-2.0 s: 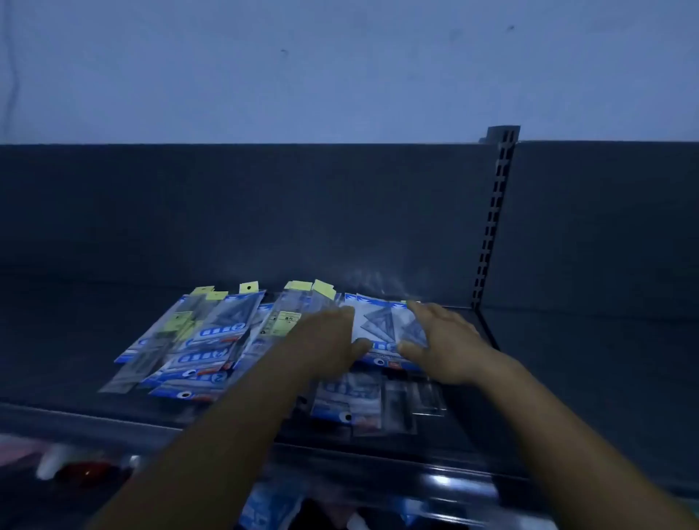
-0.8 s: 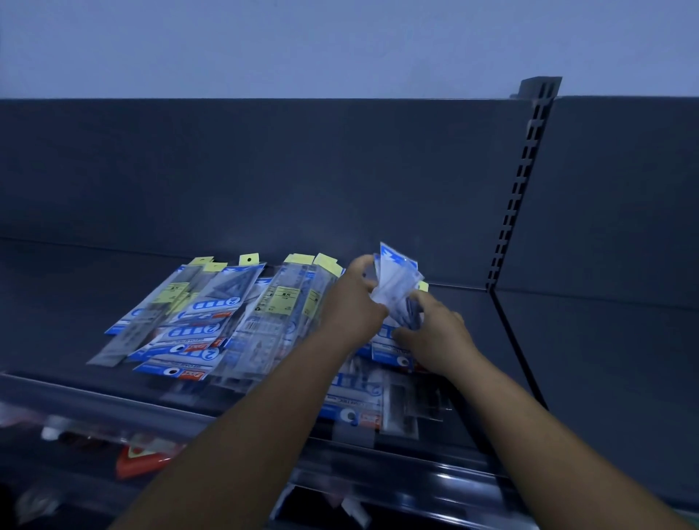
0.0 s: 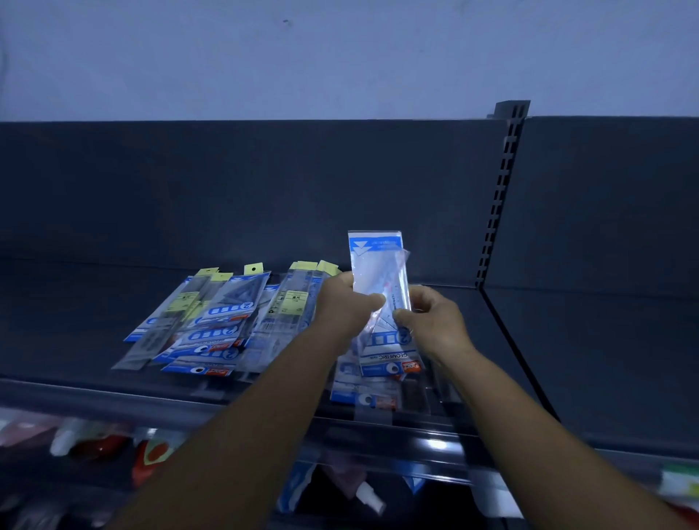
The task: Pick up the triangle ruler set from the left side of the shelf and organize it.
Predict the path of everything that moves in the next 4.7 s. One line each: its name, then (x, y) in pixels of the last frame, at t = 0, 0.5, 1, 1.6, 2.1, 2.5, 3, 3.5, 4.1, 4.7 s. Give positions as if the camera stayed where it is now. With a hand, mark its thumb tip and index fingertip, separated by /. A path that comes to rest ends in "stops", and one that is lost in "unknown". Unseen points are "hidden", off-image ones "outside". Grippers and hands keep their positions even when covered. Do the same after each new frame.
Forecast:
bunch of blue triangle ruler packs: (382, 304) (371, 323) (372, 332) (380, 325) (499, 311) (655, 336) (660, 357) (611, 345) outside outside
clear straight ruler: hidden hidden hidden (403, 293) (540, 272) outside outside (667, 364) outside outside
left hand: (380, 300)/(375, 289) (371, 303)/(359, 293) (387, 317)/(357, 295) (404, 296)/(363, 277) (504, 297)/(445, 262) (658, 331)/(656, 323) (667, 346)/(651, 343) (618, 330)/(596, 328) outside outside
right hand: (395, 314)/(392, 297) (402, 324)/(375, 317) (379, 327)/(387, 307) (389, 324)/(384, 296) (516, 303)/(512, 279) (683, 322)/(674, 307) outside/(694, 335) (665, 328)/(655, 319) outside outside

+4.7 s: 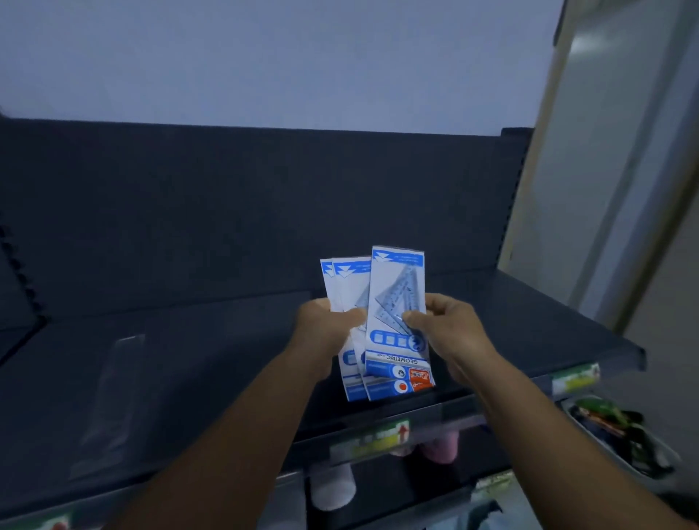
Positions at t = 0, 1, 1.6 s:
bunch of blue triangle ruler packs: (382, 325) (482, 311) (475, 327)
left hand: (365, 314)/(360, 310) (456, 310)/(460, 301) (471, 334)/(463, 332)
right hand: (403, 311)/(406, 308) (502, 300)/(506, 286) (498, 332)/(487, 325)

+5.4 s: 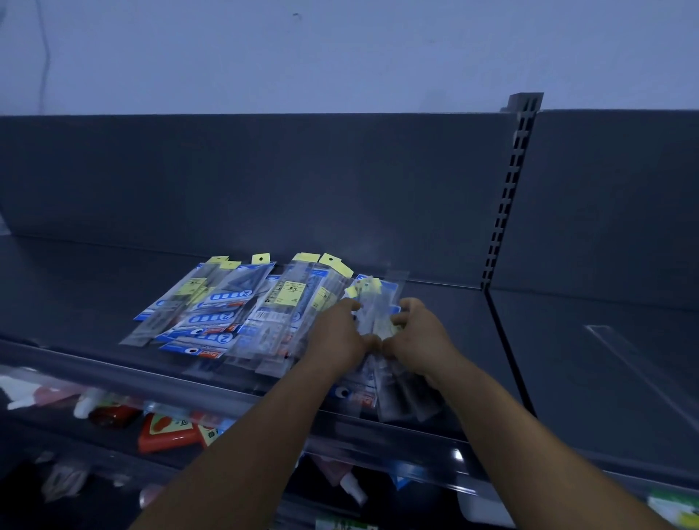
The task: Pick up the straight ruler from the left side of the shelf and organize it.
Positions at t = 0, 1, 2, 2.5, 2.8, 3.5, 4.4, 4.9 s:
clear straight ruler: hidden (384, 293) (578, 283) (678, 303) (690, 327) outside hidden hidden
clear straight ruler: hidden (376, 317) (535, 309) (628, 311) (633, 328) (653, 343) outside outside
straight ruler with yellow label: (388, 348) (389, 338) (522, 332) (596, 343) (602, 353) (623, 364) (671, 357) outside
left hand: (381, 337)/(358, 299) (373, 311)/(371, 289) (527, 312)/(540, 309) (615, 321)/(608, 318) (609, 325)/(610, 328) (630, 335)/(615, 332) (663, 331)/(644, 326) outside
right hand: (381, 343)/(395, 305) (378, 319)/(377, 301) (543, 327)/(541, 303) (657, 324)/(645, 313) (673, 342)/(665, 326) (657, 352)/(656, 341) outside outside

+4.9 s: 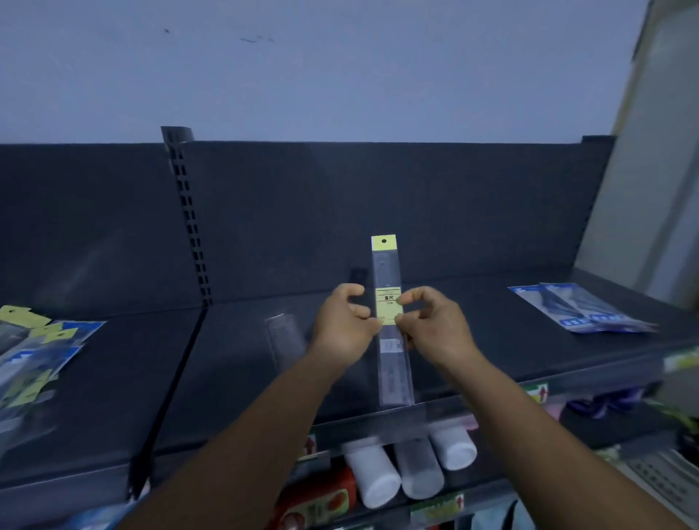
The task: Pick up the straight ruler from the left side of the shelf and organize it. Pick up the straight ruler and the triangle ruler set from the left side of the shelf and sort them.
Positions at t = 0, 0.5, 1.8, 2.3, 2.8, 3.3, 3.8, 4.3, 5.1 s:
straight ruler with yellow label: (390, 319) (461, 330) (452, 321) stops
clear straight ruler: hidden hidden hidden hidden hidden hidden hidden (22, 349) (184, 310)
straight ruler with yellow label: (18, 396) (18, 396) (18, 396) (18, 396) (18, 396) (3, 387) (3, 387) outside (160, 337)
straight ruler with yellow label: hidden hidden hidden hidden hidden outside outside outside (122, 327)
blue triangle ruler pack: outside outside outside outside outside outside outside outside (115, 355)
left hand: (379, 321)/(365, 292) (483, 345)/(462, 344) (207, 429)/(181, 371) outside outside outside outside outside (132, 341)/(134, 337)
right hand: (400, 319)/(398, 307) (473, 326)/(465, 328) (216, 420)/(229, 365) outside/(17, 403) outside/(23, 348) outside/(25, 346) outside/(21, 346) outside (146, 330)/(149, 327)

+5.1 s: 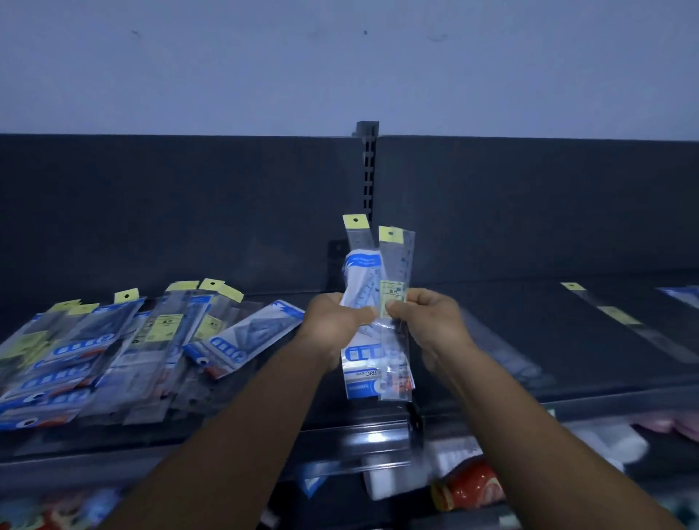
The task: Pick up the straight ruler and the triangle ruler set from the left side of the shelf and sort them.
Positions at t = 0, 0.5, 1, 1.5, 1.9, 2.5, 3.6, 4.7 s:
clear straight ruler: (404, 290) (464, 307) (472, 328) (459, 324) (448, 320) stops
straight ruler with yellow label: (393, 311) (461, 320) (443, 325) (508, 313) (603, 313) (640, 316) (640, 316) hidden
straight ruler with yellow label: (364, 301) (429, 306) (422, 313) (483, 298) (571, 297) (618, 280) outside (657, 321)
blue triangle ruler pack: (368, 325) (443, 324) (444, 328) (503, 318) (590, 315) (651, 292) outside outside
left hand: (378, 313)/(370, 310) (442, 317)/(432, 313) (437, 320)/(428, 316) (501, 308)/(485, 304) (583, 315)/(570, 302) (631, 294)/(611, 288) outside (630, 332)/(602, 321)
right hand: (385, 304)/(385, 302) (469, 311)/(467, 309) (484, 323)/(481, 306) (509, 315)/(511, 314) (602, 312)/(608, 317) (646, 295)/(647, 303) outside (651, 328)/(624, 309)

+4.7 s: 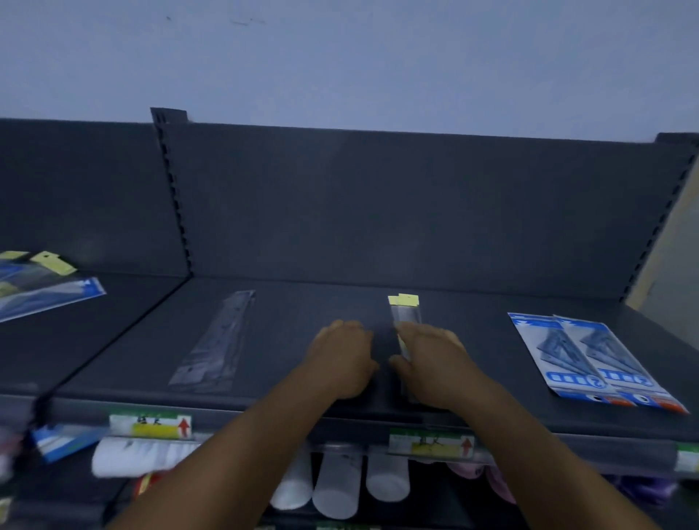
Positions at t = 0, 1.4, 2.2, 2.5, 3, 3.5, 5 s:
straight ruler with yellow label: (411, 344) hidden hidden hidden hidden hidden (359, 337)
blue triangle ruler pack: (49, 298) (49, 298) (31, 298) (41, 305) (42, 302) (38, 311) (38, 311)
bunch of straight rulers and triangle packs: outside outside outside outside outside outside (272, 298)
left hand: (377, 353)/(368, 337) outside outside outside outside outside (271, 308)/(273, 299)
right hand: (389, 351)/(389, 327) outside outside outside outside outside (281, 304)/(291, 321)

